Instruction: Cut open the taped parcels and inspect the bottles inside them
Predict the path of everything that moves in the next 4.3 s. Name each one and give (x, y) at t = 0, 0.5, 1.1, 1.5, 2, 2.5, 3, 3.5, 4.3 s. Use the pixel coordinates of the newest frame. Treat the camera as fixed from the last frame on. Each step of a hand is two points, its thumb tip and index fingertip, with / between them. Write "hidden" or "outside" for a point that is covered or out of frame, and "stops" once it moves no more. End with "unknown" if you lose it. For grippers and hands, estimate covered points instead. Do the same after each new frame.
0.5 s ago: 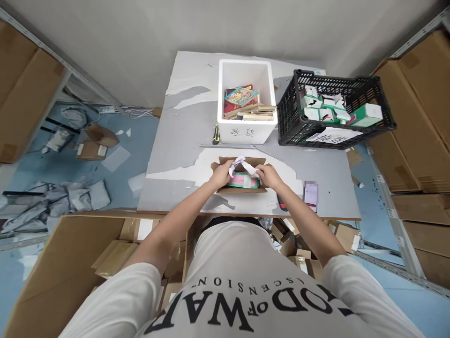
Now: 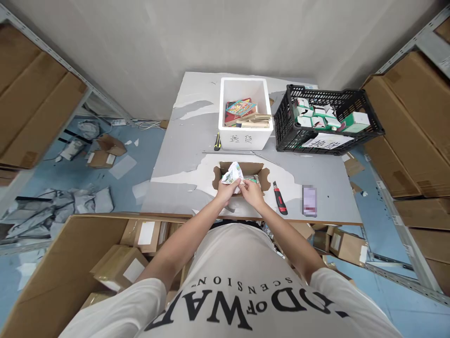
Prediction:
brown cardboard mailer box: (242, 177) (240, 178) (242, 179) (243, 178) (241, 169) (239, 151) (237, 155) stops
crumpled white packing paper: (233, 175) (192, 179) (208, 191) stops
green and white product box: (250, 180) (250, 180) (239, 180) (240, 178) (236, 158) (261, 176) (247, 189) (251, 188) (248, 193)
left hand: (242, 180)/(239, 177) (199, 183)/(193, 180) (217, 202)/(208, 170) (216, 193)/(223, 183) (218, 184)/(224, 182) (224, 170)/(225, 165) (248, 206)/(239, 185) (253, 201)/(246, 180) (250, 206)/(246, 184)
right hand: (238, 185)/(239, 189) (253, 184)/(251, 181) (227, 191)/(220, 181) (230, 189)/(223, 180) (241, 171)/(238, 159) (261, 189)/(269, 179) (247, 196)/(252, 189) (257, 198)/(255, 190) (254, 200)/(245, 189)

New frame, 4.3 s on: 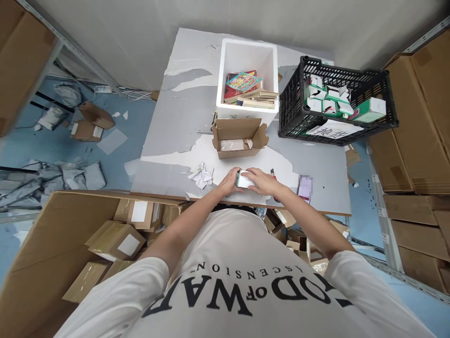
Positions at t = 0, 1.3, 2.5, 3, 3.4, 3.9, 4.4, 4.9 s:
green and white product box: (245, 180) (244, 180) (240, 176) (244, 177) (243, 172) (257, 175) stops
cream bottle with strap: hidden (242, 180) (244, 176) (253, 163) (257, 142) (249, 147) (252, 154) (252, 155)
left hand: (245, 193)/(243, 171) (240, 199)/(240, 177) (244, 189)/(238, 177) (246, 190)/(239, 173) (244, 187)/(236, 160) (248, 179)/(247, 160) (251, 185)/(245, 162) (257, 185)/(241, 161)
right hand: (250, 187)/(241, 176) (253, 184)/(246, 186) (243, 184)/(248, 172) (255, 169)/(259, 144) (284, 159)/(285, 150) (233, 180)/(236, 171) (269, 147)/(276, 133) (257, 128)/(267, 128)

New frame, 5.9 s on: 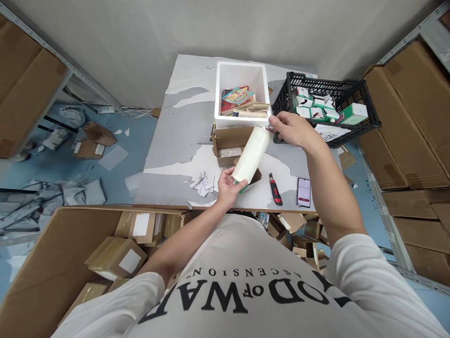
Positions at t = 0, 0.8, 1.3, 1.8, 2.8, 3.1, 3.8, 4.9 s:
green and white product box: (252, 178) (252, 178) (252, 178) (245, 179) stops
cream bottle with strap: (252, 155) (258, 151) (257, 156) (259, 152) (266, 169) (259, 173) (246, 181) hidden
left hand: (246, 182)/(235, 170) (232, 171)/(240, 169) (247, 183)/(241, 176) (252, 191)/(236, 168) (253, 189)/(242, 168) (252, 191)/(239, 168) (247, 193)/(239, 176) (244, 192)/(240, 179)
right hand: (268, 121)/(271, 127) (267, 127)/(270, 122) (269, 135)/(267, 130) (271, 146)/(275, 130) (279, 178)/(280, 164) (270, 183)/(267, 171) (251, 187)/(248, 187) (248, 190)/(246, 181)

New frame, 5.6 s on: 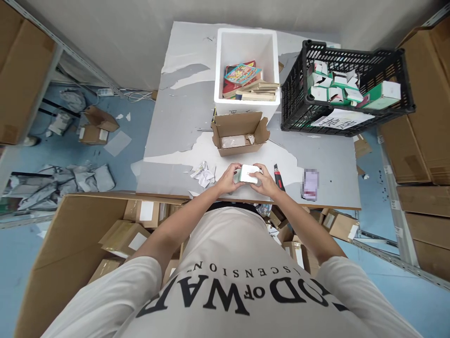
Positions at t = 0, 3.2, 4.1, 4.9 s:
brown cardboard mailer box: (239, 133) (240, 131) (242, 162) (243, 165)
crumpled white packing paper: (204, 174) (213, 150) (211, 172) (217, 177)
green and white product box: (247, 175) (383, 72) stops
left hand: (246, 185)/(241, 170) (217, 160)/(211, 145) (217, 180)/(218, 172) (223, 184)/(221, 176)
right hand: (250, 184)/(248, 177) (250, 155)/(255, 147) (263, 171)/(262, 175) (257, 189)/(259, 175)

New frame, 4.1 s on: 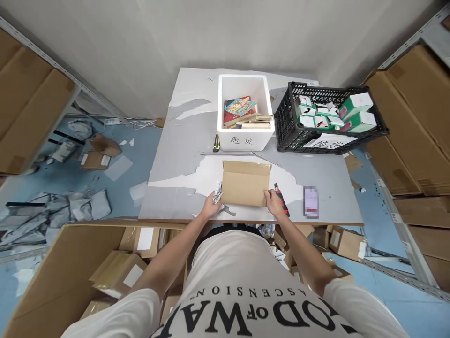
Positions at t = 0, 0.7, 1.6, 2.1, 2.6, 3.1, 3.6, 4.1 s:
brown cardboard mailer box: (245, 183) (246, 185) (246, 188) (245, 195) stops
red and black utility knife: (281, 198) (281, 198) (281, 198) (281, 198) (262, 197) (242, 196) (242, 197) (283, 203)
left hand: (221, 202)/(222, 194) (227, 205)/(225, 197) (231, 197)/(224, 190) (234, 203)/(224, 198) stops
right hand: (265, 191)/(264, 195) (261, 209)/(262, 195) (268, 188)/(266, 194) (268, 197)/(266, 200) unknown

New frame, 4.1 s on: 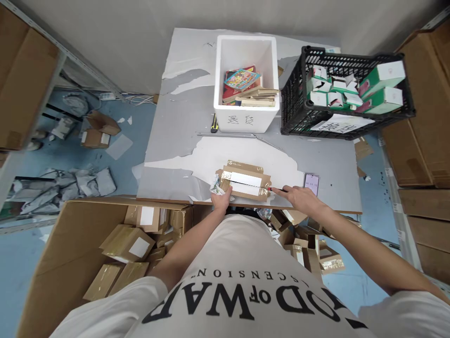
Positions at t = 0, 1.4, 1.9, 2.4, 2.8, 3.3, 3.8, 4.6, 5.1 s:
brown cardboard mailer box: (245, 181) (255, 203) (310, 282) (297, 253) hidden hidden hidden hidden hidden
crumpled white packing paper: (217, 185) (221, 195) hidden hidden hidden hidden hidden hidden hidden
red and black utility knife: (280, 191) (286, 183) (286, 183) (286, 183) (286, 183) (286, 183) (286, 183) hidden hidden
left hand: (231, 188)/(222, 186) (236, 206)/(230, 194) unknown

